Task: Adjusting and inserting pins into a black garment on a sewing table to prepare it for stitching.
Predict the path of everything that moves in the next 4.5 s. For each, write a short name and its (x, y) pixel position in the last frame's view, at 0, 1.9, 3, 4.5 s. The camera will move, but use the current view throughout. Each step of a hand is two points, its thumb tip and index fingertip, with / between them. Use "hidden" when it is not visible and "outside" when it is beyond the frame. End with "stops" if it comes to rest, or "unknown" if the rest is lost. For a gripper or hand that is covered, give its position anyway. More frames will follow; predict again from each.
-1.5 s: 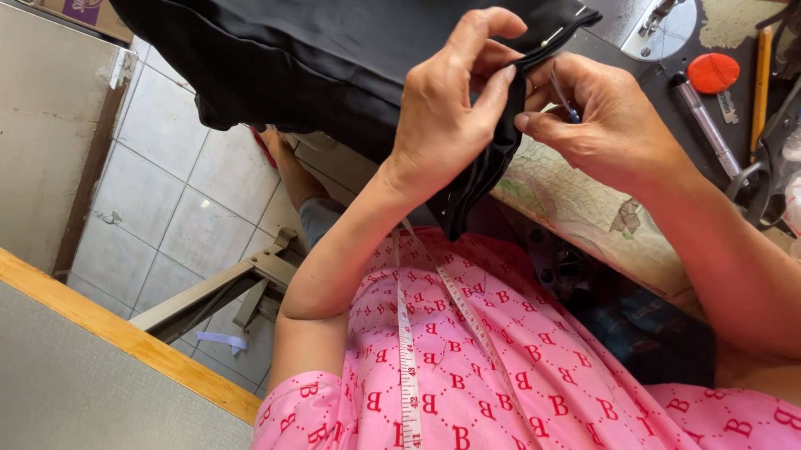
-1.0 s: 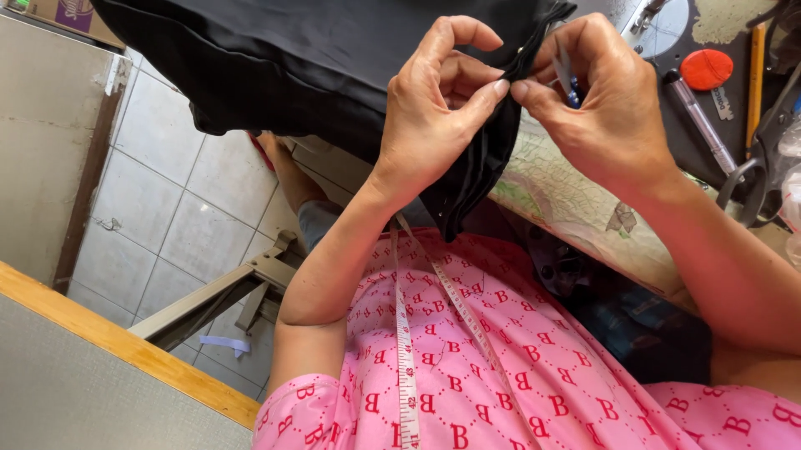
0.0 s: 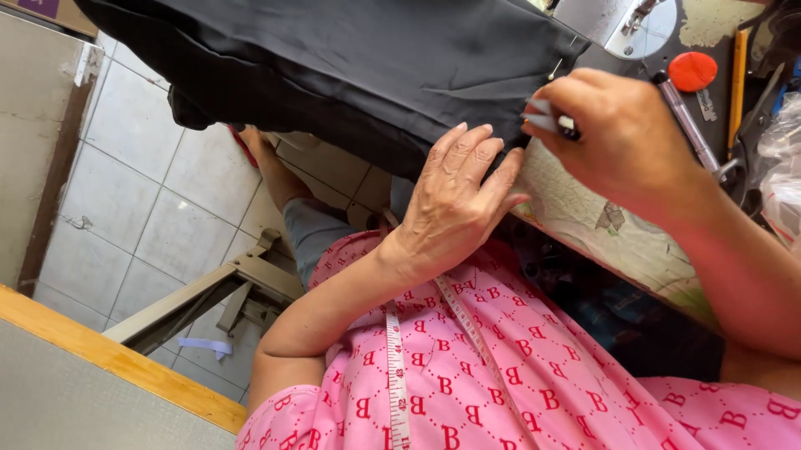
black trousers: (350, 69) (296, 15) outside outside
thread snips: (552, 120) outside outside outside
left hand: (533, 188)/(517, 152) outside outside outside
right hand: (531, 121)/(542, 111) outside outside outside

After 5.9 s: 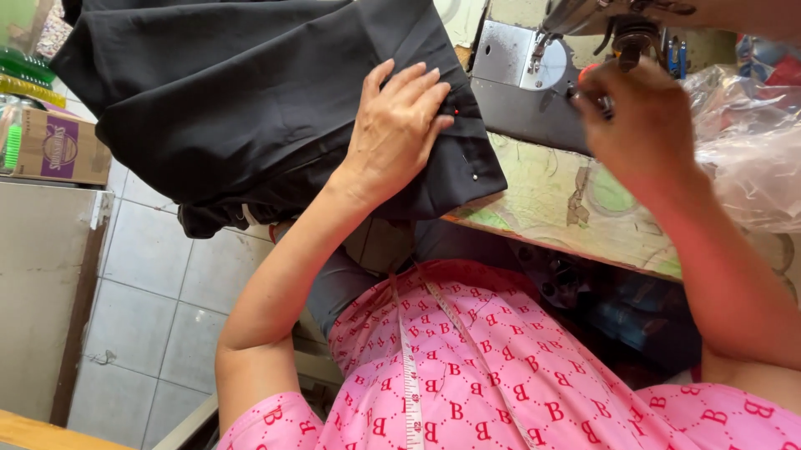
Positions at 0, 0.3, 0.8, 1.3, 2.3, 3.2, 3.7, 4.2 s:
black trousers: (275, 106) (276, 101) (271, 103) (278, 111) (283, 111) (301, 111) (339, 103) (389, 104)
thread snips: (598, 103) (460, 110) (517, 128) (561, 126) (588, 100) (502, 158) (502, 160) (498, 184)
left hand: (448, 117)/(446, 87) (447, 136)/(439, 88) (447, 137)/(436, 95) (454, 147)/(450, 97) (466, 118)/(479, 90) (175, 180)/(149, 155) unknown
right hand: (578, 100)/(585, 89) (450, 117)/(470, 104) (535, 137)/(527, 121) (554, 119)/(553, 110) (598, 108)/(605, 88) (485, 166)/(483, 128) (483, 168)/(486, 130) (492, 177)/(477, 145)

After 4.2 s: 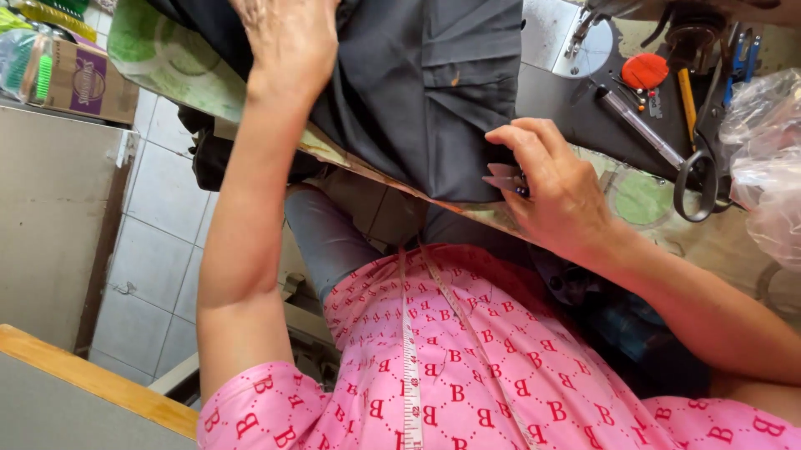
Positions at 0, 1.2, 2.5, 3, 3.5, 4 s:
black trousers: (400, 81) (392, 106) (369, 93) (378, 104) (380, 111) (375, 122)
thread snips: (508, 181) (482, 210) (471, 85) (448, 185) (473, 184) (468, 188)
right hand: (504, 172)/(491, 137) (480, 196)/(469, 180) (429, 107)/(427, 101) (424, 199)/(425, 185) (437, 199)/(445, 189) (432, 225)/(421, 182)

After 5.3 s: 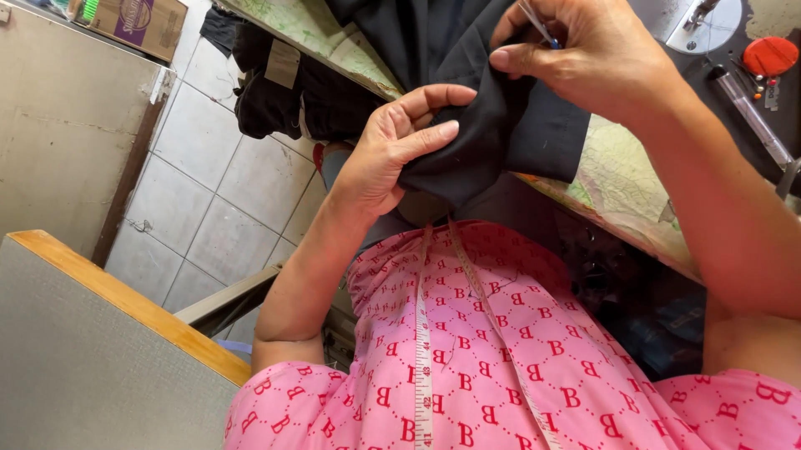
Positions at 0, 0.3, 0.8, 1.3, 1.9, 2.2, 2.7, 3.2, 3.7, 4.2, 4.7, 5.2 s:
black trousers: (476, 81) (473, 88) (465, 72) (464, 37) (470, 35) (467, 37) (473, 35) (469, 45) (474, 40) (470, 45) (467, 42) (466, 68)
thread snips: (541, 27) (571, 31) (535, 62) (502, 51) (493, 73) (487, 78) (518, 78) (553, 33) (509, 75) (528, 52) (485, 106) (544, 50)
left hand: (457, 128)/(470, 98) (434, 120)/(434, 101) (434, 105)/(432, 101) (449, 89)/(443, 74) (454, 82)/(457, 78) (455, 84)/(457, 80) (465, 87)/(464, 85) (462, 88)/(460, 100) (462, 94)/(460, 97) (451, 93)/(454, 84) (455, 92)/(449, 108) (419, 97)/(417, 103)
right hand: (499, 57)/(501, 48) (523, 51)/(526, 49) (497, 89)/(496, 69) (487, 79)/(502, 61) (489, 81)/(503, 78) (485, 86)/(500, 83) (486, 83)/(498, 79) (529, 42)/(534, 44) (489, 79)/(506, 87) (490, 64)/(514, 69) (485, 87)/(496, 80) (507, 49)/(534, 52)

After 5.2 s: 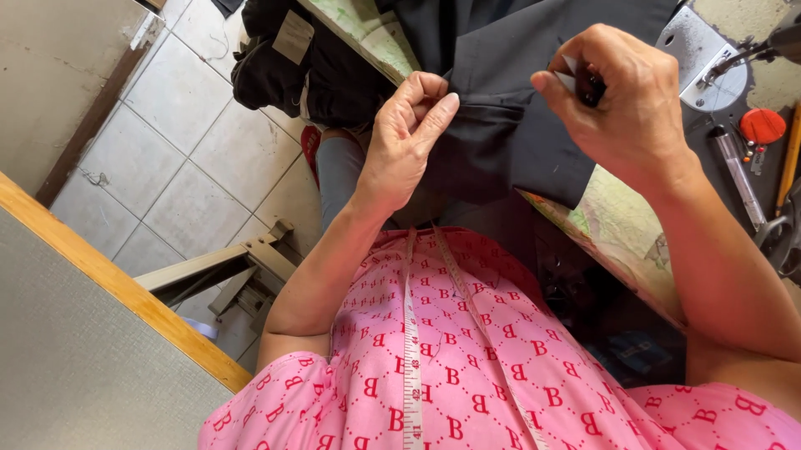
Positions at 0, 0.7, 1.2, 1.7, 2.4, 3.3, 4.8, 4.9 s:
black trousers: (507, 81) (512, 72) (510, 59) (512, 60) (511, 62) (512, 63) stops
thread snips: (579, 80) (544, 121) (505, 96) (502, 100) (512, 106) stops
left hand: (455, 100)/(451, 106) (469, 121)/(472, 112) (474, 93)/(460, 76) (479, 96)/(477, 84) (478, 101)/(477, 91) (477, 105)/(478, 99) (483, 107)/(485, 95) (482, 107)/(484, 95)
right hand: (543, 71)/(570, 80) (526, 127)/(532, 112) (509, 101)/(515, 97) (508, 100)/(511, 100) (511, 111)/(518, 104) (503, 112)/(512, 108) (510, 105)/(519, 105) (509, 105)/(519, 106)

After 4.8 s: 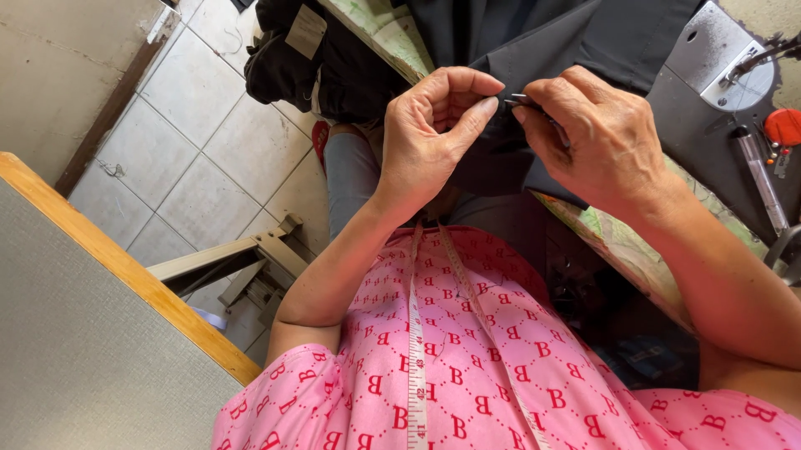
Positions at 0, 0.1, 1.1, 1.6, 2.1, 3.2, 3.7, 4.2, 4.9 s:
black trousers: (532, 63) (531, 63) (464, 14) (464, 21) (498, 45) hidden hidden hidden outside
thread snips: (522, 100) (521, 102) (582, 97) hidden hidden hidden hidden hidden (545, 150)
left hand: (496, 103)/(498, 91) (495, 103)/(498, 92) (525, 103)/(518, 76) (529, 103)/(512, 61) (488, 116)/(473, 94) unknown
right hand: (524, 102)/(533, 102) (523, 102)/(533, 103) (559, 93)/(563, 93) (594, 103)/(602, 119) (561, 67)/(572, 89) unknown

